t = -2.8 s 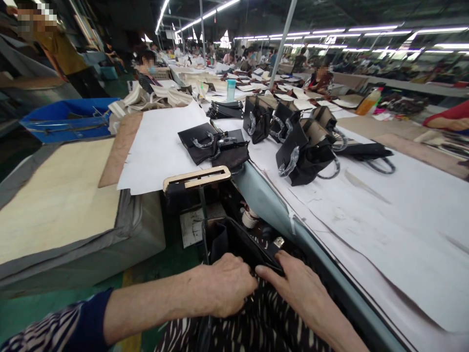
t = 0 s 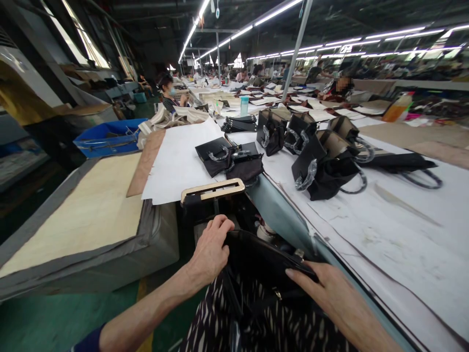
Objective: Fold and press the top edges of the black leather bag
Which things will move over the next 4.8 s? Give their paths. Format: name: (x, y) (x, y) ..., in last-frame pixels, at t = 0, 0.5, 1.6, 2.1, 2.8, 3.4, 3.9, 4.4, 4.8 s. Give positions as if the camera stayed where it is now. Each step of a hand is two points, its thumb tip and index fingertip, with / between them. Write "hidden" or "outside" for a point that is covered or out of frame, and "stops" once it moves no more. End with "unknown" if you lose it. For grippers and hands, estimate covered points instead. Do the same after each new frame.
black leather handbag: (258, 276) (262, 276) (262, 271) (259, 279) (258, 284) (258, 287) (257, 286) (260, 289) (266, 294)
left hand: (221, 247)/(233, 234) (226, 241)/(232, 242) (235, 235)/(241, 235) (232, 246)/(234, 252) (234, 256)/(250, 251) (232, 262)/(241, 254) (233, 259)/(240, 254) (233, 262)/(243, 251) (247, 263)/(257, 253)
right hand: (294, 268)/(297, 281) (295, 268)/(295, 277) (293, 267)/(301, 282) (297, 278)/(308, 281) (300, 271)/(288, 258) (303, 269)/(297, 267) (301, 265)/(298, 268) (304, 277)/(296, 270) (295, 278)/(290, 277)

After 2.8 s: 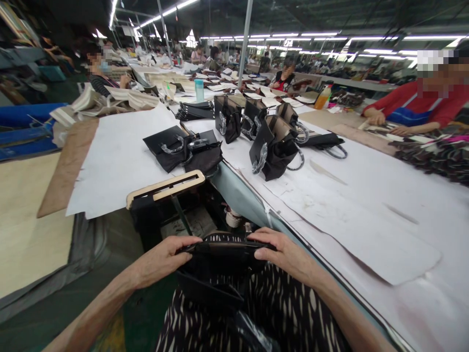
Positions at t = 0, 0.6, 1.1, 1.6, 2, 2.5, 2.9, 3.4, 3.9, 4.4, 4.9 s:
black leather handbag: (218, 277) (219, 279) (218, 278) (221, 280) (226, 283) (228, 288) (231, 286) (226, 286) (227, 287) (225, 285) (225, 281)
left hand: (192, 256)/(210, 245) (191, 262)/(202, 250) (192, 259)/(201, 250) (192, 263)/(203, 247) (206, 259)/(216, 245) (219, 256)/(225, 259) (219, 264)/(223, 267) (217, 267)/(230, 267) (217, 273)/(235, 267) (226, 260)/(224, 267) (221, 247)/(218, 256)
right hand: (256, 251)/(246, 241) (258, 247)/(254, 246) (257, 244)/(255, 248) (259, 254)/(254, 250) (252, 258)/(248, 259) (250, 260)/(246, 255) (246, 258)/(243, 256) (241, 255)/(239, 257) (241, 257)/(238, 255) (242, 256)/(234, 247) (239, 251)/(232, 251)

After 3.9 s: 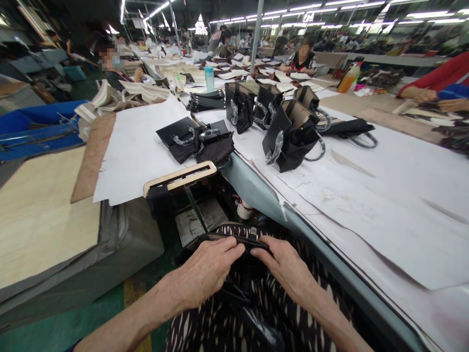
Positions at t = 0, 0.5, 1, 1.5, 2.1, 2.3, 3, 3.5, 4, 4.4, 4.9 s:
black leather handbag: (240, 276) (238, 274) (238, 271) (238, 269) (237, 264) (239, 263) (238, 263) (235, 284) (236, 295) stops
left hand: (230, 262)/(248, 257) (238, 250)/(236, 257) (233, 237)/(231, 245) (231, 235)/(228, 244) (230, 231)/(226, 238) (229, 231)/(227, 239) (226, 226)/(226, 222) (236, 246)/(234, 250) (245, 258)/(241, 261) (220, 256)/(226, 247) (213, 251)/(217, 252)
right hand: (254, 248)/(250, 246) (255, 247)/(247, 237) (252, 242)/(245, 242) (253, 239)/(245, 239) (252, 236)/(248, 246) (252, 236)/(249, 246) (253, 238)/(251, 248) (269, 244)/(269, 255) (268, 259)/(256, 255) (261, 254)/(260, 262) (260, 253)/(258, 259)

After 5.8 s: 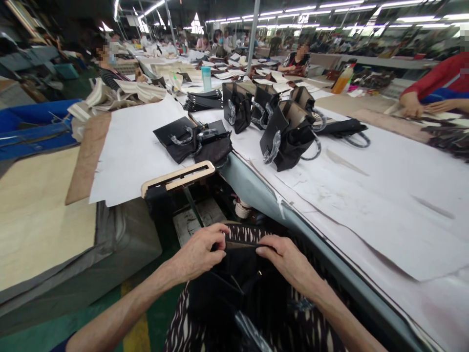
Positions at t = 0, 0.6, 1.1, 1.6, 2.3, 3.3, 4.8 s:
black leather handbag: (237, 290) (237, 288) (232, 285) (234, 284) (230, 287) (226, 295) (237, 292)
left hand: (224, 254)/(223, 261) (218, 247)/(217, 249) (217, 248)/(217, 249) (218, 246)/(218, 249) (218, 246)/(219, 249) (215, 251)/(223, 247) (209, 243)/(218, 240)
right hand: (260, 248)/(255, 253) (259, 247)/(254, 250) (251, 244)/(248, 247) (253, 243)/(254, 251) (235, 245)/(231, 244) (229, 250)/(227, 252) (253, 254)/(259, 267)

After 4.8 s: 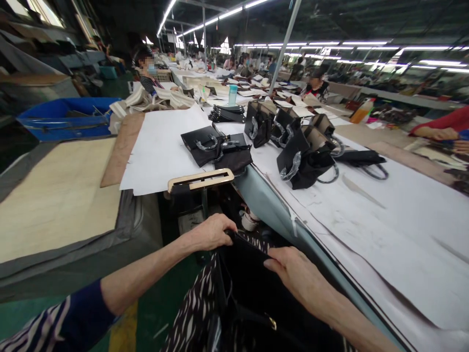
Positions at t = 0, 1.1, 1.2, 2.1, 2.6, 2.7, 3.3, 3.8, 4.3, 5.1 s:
left hand: (229, 243)/(236, 242) (238, 244)/(241, 249) (238, 243)/(241, 247) (240, 244)/(245, 247) (241, 243)/(239, 249) (241, 243)/(241, 248) stops
right hand: (270, 261)/(275, 274) (267, 260)/(255, 245) (264, 258)/(255, 249) (255, 247)/(251, 248) (258, 244)/(254, 246) (257, 244)/(252, 245) (256, 243)/(251, 245) (256, 241)/(257, 242) (261, 248)/(254, 240) (260, 245)/(253, 244)

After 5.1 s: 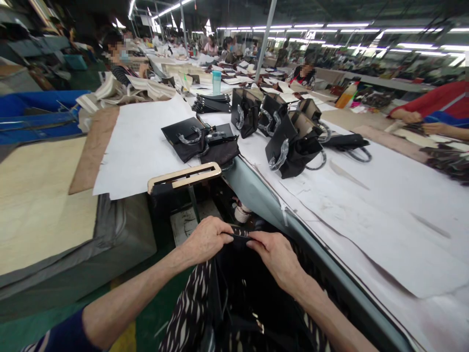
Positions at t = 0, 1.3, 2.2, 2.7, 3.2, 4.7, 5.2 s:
black leather handbag: (248, 296) (238, 280) (237, 302) (241, 298) stops
left hand: (230, 238)/(232, 247) (218, 221)/(225, 214) (199, 272)/(205, 265) (205, 267)/(216, 254) (225, 252)/(231, 252) (228, 259)/(231, 263) (241, 255)/(246, 261)
right hand: (249, 241)/(243, 241) (226, 220)/(224, 224) (264, 280)/(274, 294) (264, 270)/(277, 282) (261, 264)/(273, 275) (258, 259)/(263, 269) (257, 259)/(253, 263)

